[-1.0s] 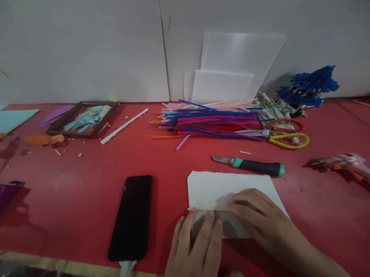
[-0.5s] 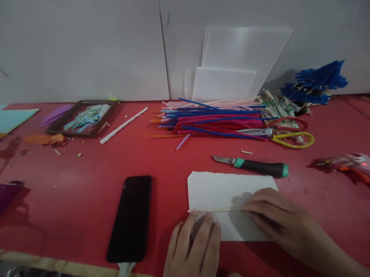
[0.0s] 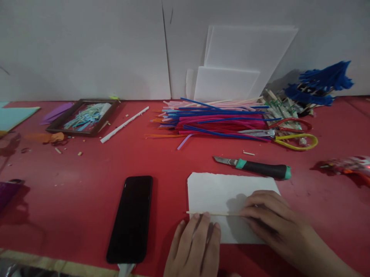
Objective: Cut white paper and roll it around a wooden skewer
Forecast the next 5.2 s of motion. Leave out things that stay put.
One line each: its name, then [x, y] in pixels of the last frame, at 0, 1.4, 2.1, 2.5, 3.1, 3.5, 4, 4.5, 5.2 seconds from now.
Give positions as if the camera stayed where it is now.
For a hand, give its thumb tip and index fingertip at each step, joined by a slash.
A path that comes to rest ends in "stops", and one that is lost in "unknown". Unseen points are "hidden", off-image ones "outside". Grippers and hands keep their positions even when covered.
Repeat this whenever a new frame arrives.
left hand: [228, 264]/[217, 227] [223, 255]/[217, 228] [222, 254]/[215, 227] [223, 254]/[216, 228] [226, 255]/[217, 228] [226, 254]/[217, 228] [226, 254]/[217, 228] stops
right hand: [248, 215]/[242, 218] [249, 214]/[242, 218] [249, 214]/[242, 217] [251, 215]/[242, 216] [249, 214]/[242, 217] [249, 213]/[243, 217] [248, 213]/[242, 217] [248, 215]/[241, 218] [257, 182]/[251, 181]

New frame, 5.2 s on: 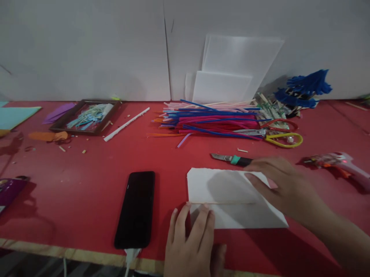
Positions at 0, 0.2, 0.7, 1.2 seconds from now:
dark pen: hidden [258, 205] [271, 211] [273, 212]
right hand: [249, 174]/[244, 174] [244, 193]/[240, 198] [259, 204]/[253, 202] [259, 203]/[255, 203]

